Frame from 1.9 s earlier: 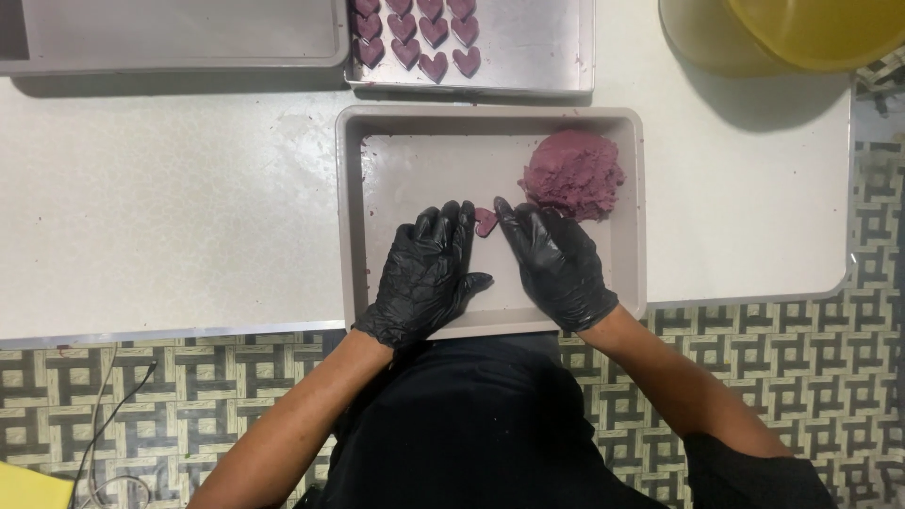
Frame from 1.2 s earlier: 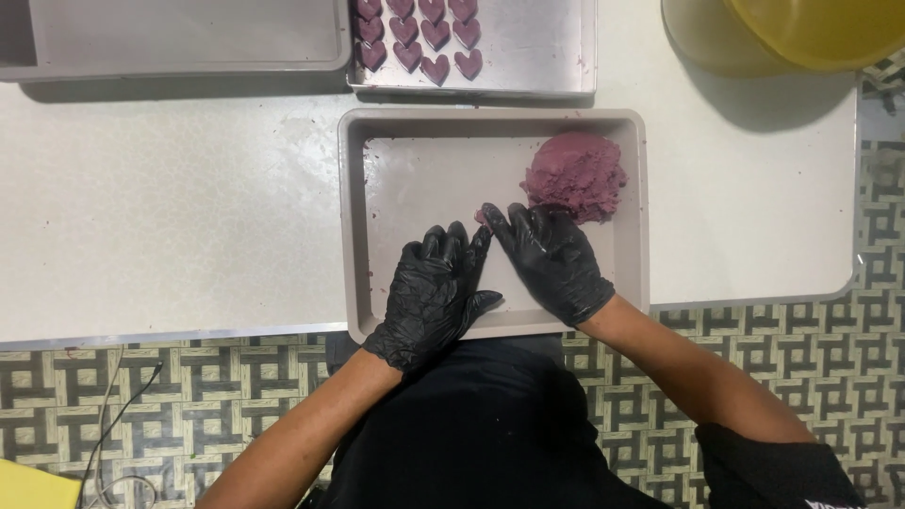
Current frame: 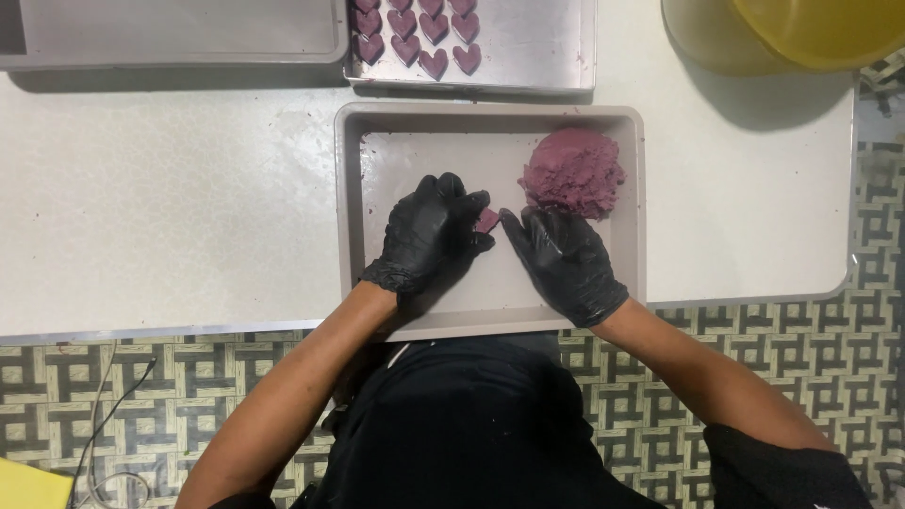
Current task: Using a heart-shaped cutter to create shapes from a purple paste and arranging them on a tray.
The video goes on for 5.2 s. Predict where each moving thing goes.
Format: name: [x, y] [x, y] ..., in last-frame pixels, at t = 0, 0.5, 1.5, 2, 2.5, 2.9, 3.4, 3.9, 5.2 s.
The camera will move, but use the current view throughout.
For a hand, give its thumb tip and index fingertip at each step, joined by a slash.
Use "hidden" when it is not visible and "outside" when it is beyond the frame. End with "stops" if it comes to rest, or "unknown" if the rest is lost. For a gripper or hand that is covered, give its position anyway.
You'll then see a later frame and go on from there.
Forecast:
left hand: [492, 238]/[485, 211] [476, 216]/[485, 202] [464, 244]/[467, 218] [459, 246]/[470, 203] [477, 234]/[484, 215] [480, 230]/[487, 217] [473, 231]/[478, 206] [471, 231]/[477, 196] [466, 231]/[464, 237]
right hand: [528, 233]/[499, 199] [481, 241]/[491, 201] [510, 240]/[497, 220] [510, 243]/[475, 225] [481, 226]/[484, 206] [491, 226]/[493, 210] [501, 217]/[505, 211] [511, 235]/[492, 214] [475, 223]/[470, 204]

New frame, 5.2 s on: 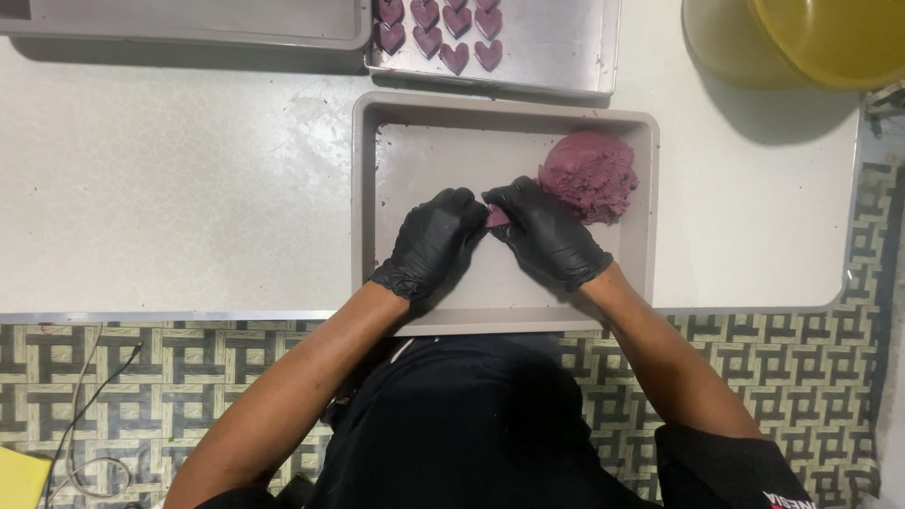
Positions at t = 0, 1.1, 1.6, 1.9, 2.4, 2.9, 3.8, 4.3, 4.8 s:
metal heart-shaped cutter: [495, 216] [498, 217] [499, 216] [498, 209] [466, 156] stops
purple paste heart: [496, 216] [499, 217] [501, 217] [507, 212] [493, 217] [493, 217] [493, 217] [487, 229] [486, 232]
left hand: [478, 229]/[476, 236] [474, 235]/[475, 229] [475, 236]/[476, 231] [495, 225]/[488, 215] [474, 169]/[480, 172] [462, 153]/[465, 163] [462, 154]/[465, 164] [468, 153]/[471, 164] [458, 154]/[462, 160]
right hand: [487, 223]/[483, 203] [489, 227]/[483, 205] [487, 229]/[481, 205] [494, 229]/[482, 193] [515, 214]/[513, 145] [506, 229]/[501, 169] [499, 225]/[492, 187] [497, 249]/[475, 194] [482, 239]/[479, 209]

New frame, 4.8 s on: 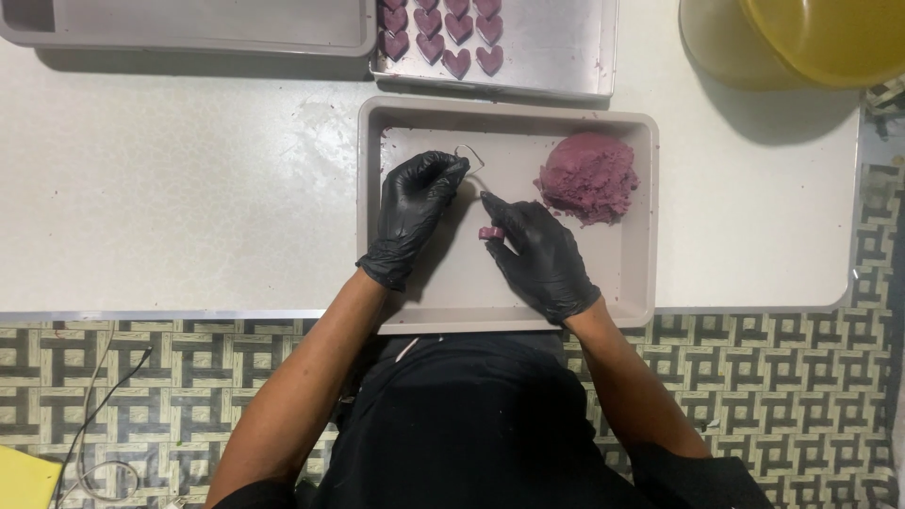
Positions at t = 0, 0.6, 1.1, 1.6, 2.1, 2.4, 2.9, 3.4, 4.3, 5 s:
metal heart-shaped cutter: [470, 160] [463, 152] [493, 204] [494, 201] [492, 202] [496, 200] [496, 186] [502, 194] [508, 196] [517, 193]
purple paste heart: [491, 232] [516, 210] outside outside outside outside outside outside hidden hidden
left hand: [464, 156]/[467, 162] [459, 157]/[461, 160] [495, 204]/[471, 217] [491, 203]/[472, 211] [489, 200]/[469, 211] [490, 199]/[470, 211] [489, 194]/[478, 203] [493, 209]/[486, 210] [505, 208]/[495, 211] [522, 200]/[519, 201]
right hand: [487, 240]/[484, 210] [502, 229]/[502, 183] outside outside outside outside outside [657, 144]/[653, 127] [615, 214]/[622, 201] [608, 214]/[617, 205]

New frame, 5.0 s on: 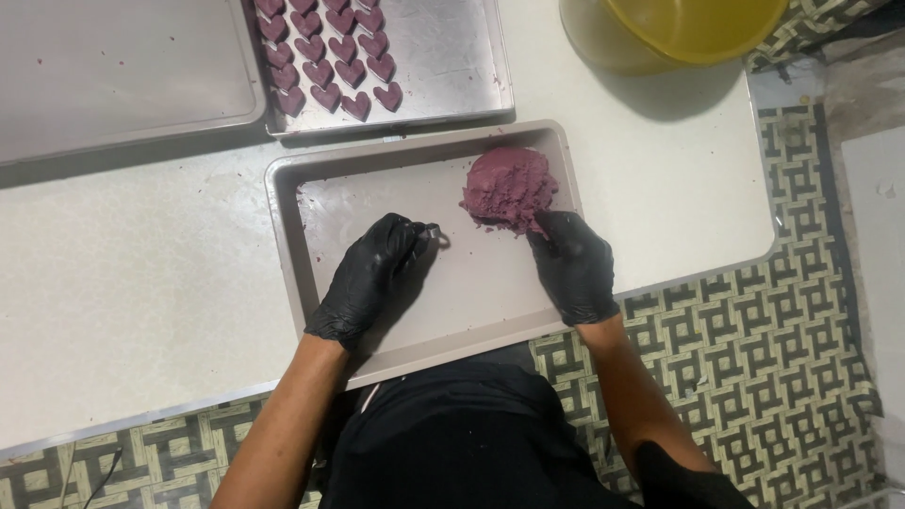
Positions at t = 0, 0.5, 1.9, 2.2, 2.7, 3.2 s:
metal heart-shaped cutter: [430, 233] [435, 245] [431, 257] stops
small lump of purple paste: hidden hidden [530, 245] [513, 259] [451, 255] [433, 259]
left hand: [435, 239]/[434, 240] [423, 257]/[422, 260] [427, 271]/[426, 256] [426, 273]/[420, 263] [426, 269]/[421, 261] [423, 271]/[417, 272]
right hand: [529, 229]/[535, 219] [500, 217]/[519, 206] [530, 257]/[538, 237] [499, 269]/[503, 243] [445, 267]/[446, 240] [437, 265]/[434, 249]

